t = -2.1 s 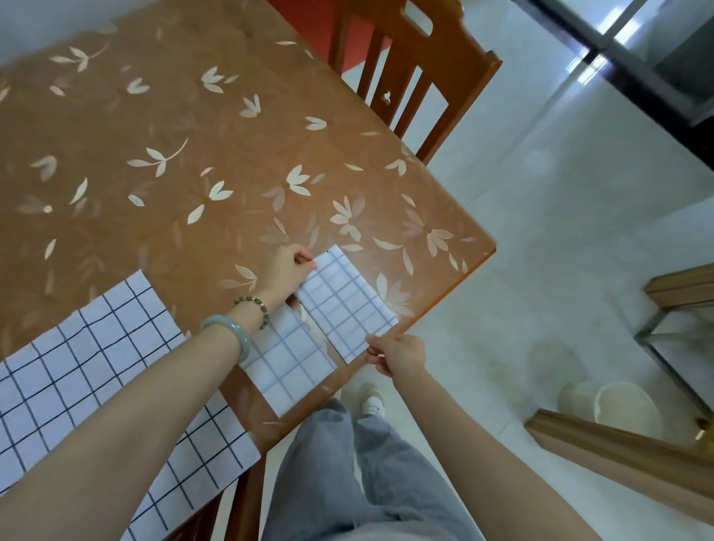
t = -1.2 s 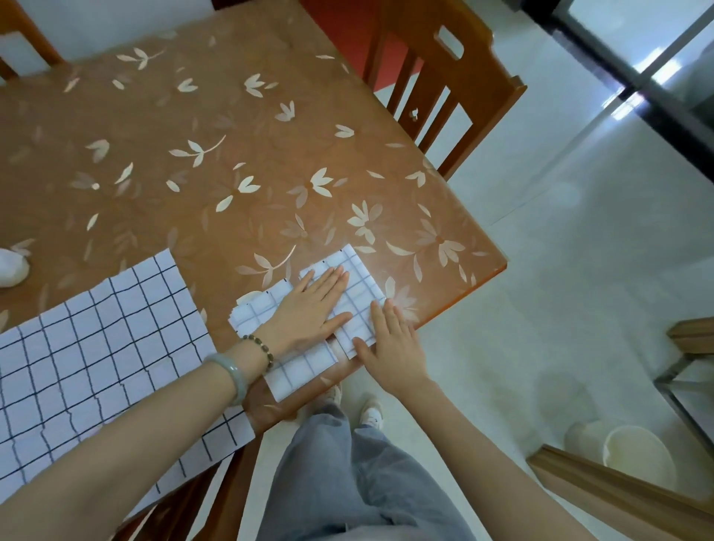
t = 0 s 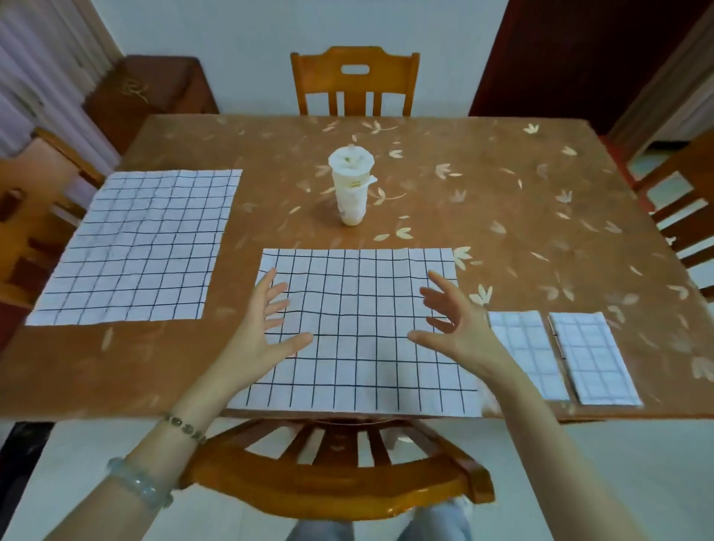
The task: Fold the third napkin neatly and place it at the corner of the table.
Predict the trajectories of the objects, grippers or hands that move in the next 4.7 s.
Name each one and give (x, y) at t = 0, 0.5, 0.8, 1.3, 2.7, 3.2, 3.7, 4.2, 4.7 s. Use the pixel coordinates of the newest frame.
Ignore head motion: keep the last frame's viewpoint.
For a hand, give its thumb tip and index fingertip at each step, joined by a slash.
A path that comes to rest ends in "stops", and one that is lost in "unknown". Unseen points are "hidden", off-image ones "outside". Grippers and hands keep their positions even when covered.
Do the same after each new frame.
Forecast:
white checked napkin: (357, 326) (357, 326) (357, 326) (357, 326) (355, 311) (356, 320) (360, 345) (359, 340) (356, 339)
left hand: (313, 334)/(275, 267) (291, 332)/(264, 270) (299, 299)/(270, 257) (283, 261)/(273, 240) (263, 238)/(263, 240) (243, 304)/(248, 300) (251, 367)/(248, 364) (286, 324)/(277, 337) (357, 327)/(346, 300)
right hand: (407, 334)/(426, 272) (382, 328)/(407, 272) (401, 296)/(408, 264) (452, 262)/(442, 253) (449, 238)/(456, 240) (477, 298)/(472, 296) (481, 354)/(466, 357) (470, 330)/(451, 329) (382, 326)/(385, 315)

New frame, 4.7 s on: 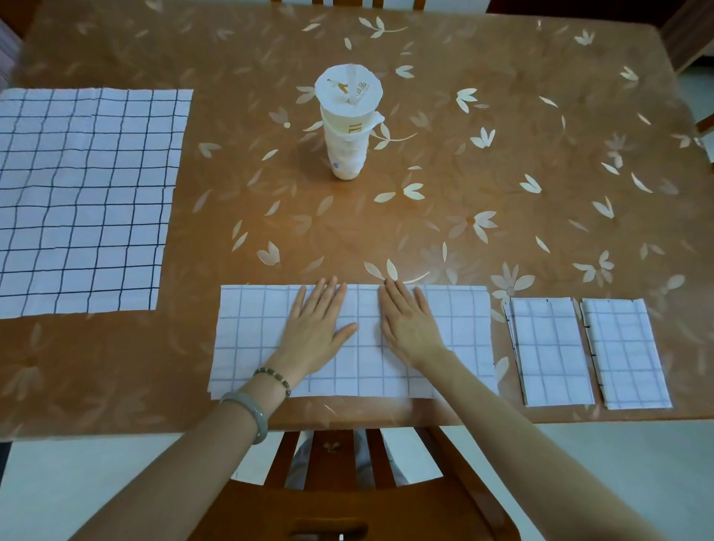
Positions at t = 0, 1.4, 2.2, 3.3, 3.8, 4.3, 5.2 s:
white checked napkin: (357, 340) (357, 340) (357, 340) (330, 324) (339, 323) (407, 319) (402, 322)
left hand: (355, 322)/(340, 284) (331, 339)/(315, 306) (260, 329)/(221, 306) (206, 314)/(196, 263) (256, 297)/(260, 245) (427, 310)/(428, 247) (456, 314)/(456, 280)
right hand: (386, 319)/(387, 299) (350, 334)/(358, 305) (360, 348)/(356, 318) (337, 338)/(336, 289) (334, 347)/(336, 282) (457, 318)/(461, 299) (482, 311)/(467, 310)

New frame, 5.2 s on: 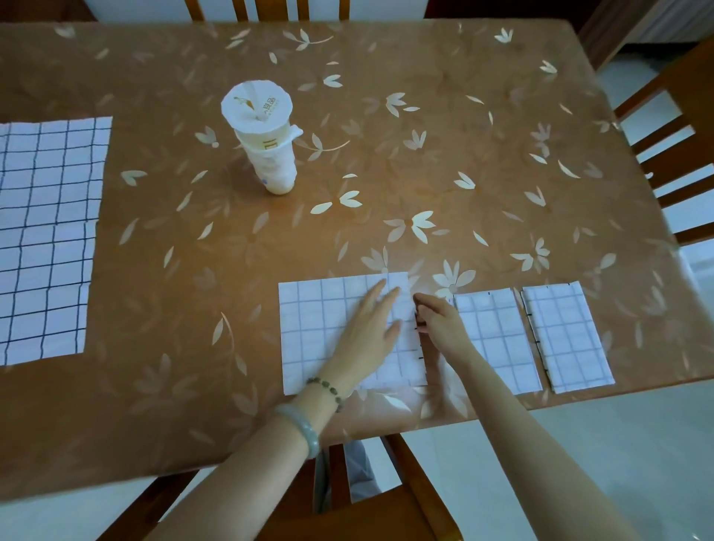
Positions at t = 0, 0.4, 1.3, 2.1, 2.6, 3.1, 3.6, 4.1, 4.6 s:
white checked napkin: (350, 332) (352, 331) (352, 331) (352, 331) (352, 331) (342, 335) (277, 349) (278, 346) (313, 343)
left hand: (397, 319)/(395, 285) (319, 327)/(293, 293) (314, 326)/(292, 293) (313, 331)/(285, 292) (310, 336)/(269, 300) (290, 337)/(286, 306) (228, 363)/(216, 321) (231, 380)/(221, 308) (315, 371)/(301, 299)
right hand: (425, 312)/(412, 312) (420, 317)/(407, 317) (387, 298)/(402, 279) (405, 303)/(414, 278) (356, 331)/(350, 306) (352, 349)/(348, 324) (278, 354)/(278, 319) (278, 377)/(279, 298) (341, 328)/(336, 298)

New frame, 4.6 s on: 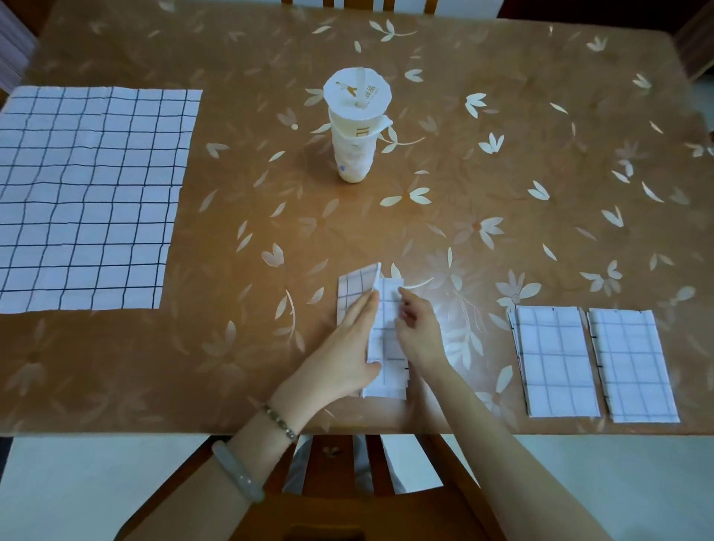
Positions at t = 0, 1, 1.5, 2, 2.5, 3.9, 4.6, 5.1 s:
white checked napkin: (374, 332) (374, 337) (373, 337) (373, 337) (373, 337) (373, 337) (375, 338) (420, 390)
left hand: (378, 360)/(372, 287) (382, 341)/(374, 304) (383, 340)/(362, 301) (360, 354)/(335, 310) (360, 314)/(339, 276) (373, 344)/(332, 302) (363, 335)/(361, 322) (388, 379)/(397, 372)
right hand: (399, 322)/(397, 292) (410, 314)/(393, 289) (381, 311)/(388, 289) (386, 314)/(399, 287) (386, 315)/(400, 288) (391, 304)/(387, 282) (387, 318)/(398, 294) (440, 398)/(442, 387)

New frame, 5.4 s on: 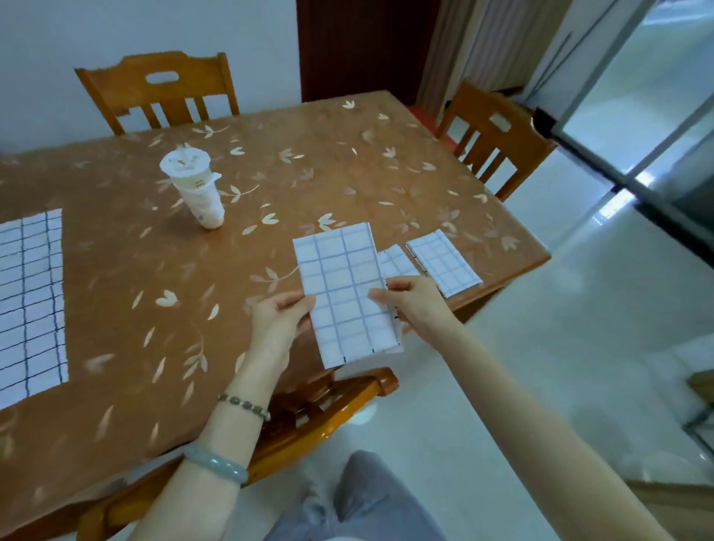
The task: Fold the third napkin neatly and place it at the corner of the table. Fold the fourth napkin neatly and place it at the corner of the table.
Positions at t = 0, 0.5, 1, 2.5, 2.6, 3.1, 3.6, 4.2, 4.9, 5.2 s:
white checked napkin: (347, 294) (476, 263) (507, 241) (481, 244) stops
left hand: (313, 298)/(315, 293) (445, 266)/(446, 262) (483, 245)/(484, 241) (489, 260)/(465, 252) (489, 268)/(464, 263) (485, 219)/(453, 204) (461, 301)/(392, 328) outside outside unknown
right hand: (370, 293)/(377, 301) (495, 266)/(498, 277) (522, 241)/(523, 246) (501, 251)/(492, 243) (501, 257)/(494, 252) (496, 211)/(474, 196) (475, 279)/(422, 242) outside outside outside

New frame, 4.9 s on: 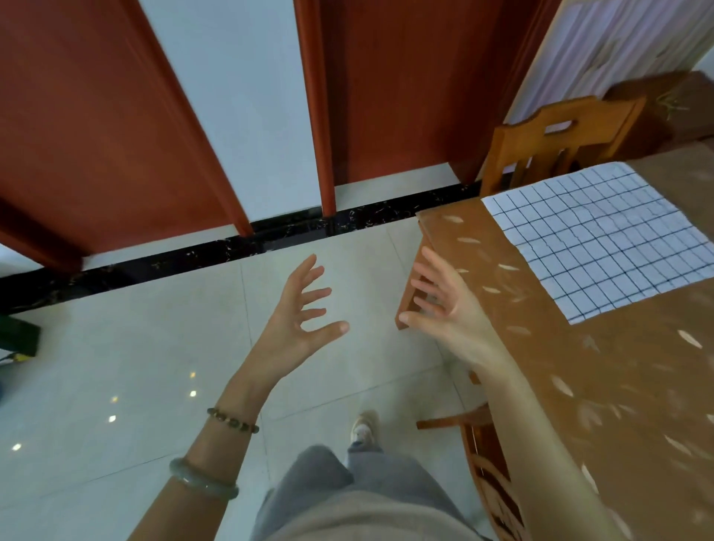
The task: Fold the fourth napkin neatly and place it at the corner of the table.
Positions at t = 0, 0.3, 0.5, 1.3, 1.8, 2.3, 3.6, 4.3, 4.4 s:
left hand: (351, 324)/(319, 254) (338, 231)/(314, 179) (330, 169)/(314, 123) (392, 69)/(402, 36) (481, 32)/(504, 11) (564, 28)/(608, 13) (655, 121)/outside (713, 260)/outside outside
right hand: (397, 316)/(419, 249) (381, 226)/(399, 175) (365, 174)/(387, 131) (414, 75)/(446, 50) (494, 50)/(534, 39) (560, 32)/(605, 39) (632, 131)/(673, 152) (588, 298)/(595, 321) (580, 306)/(589, 327)

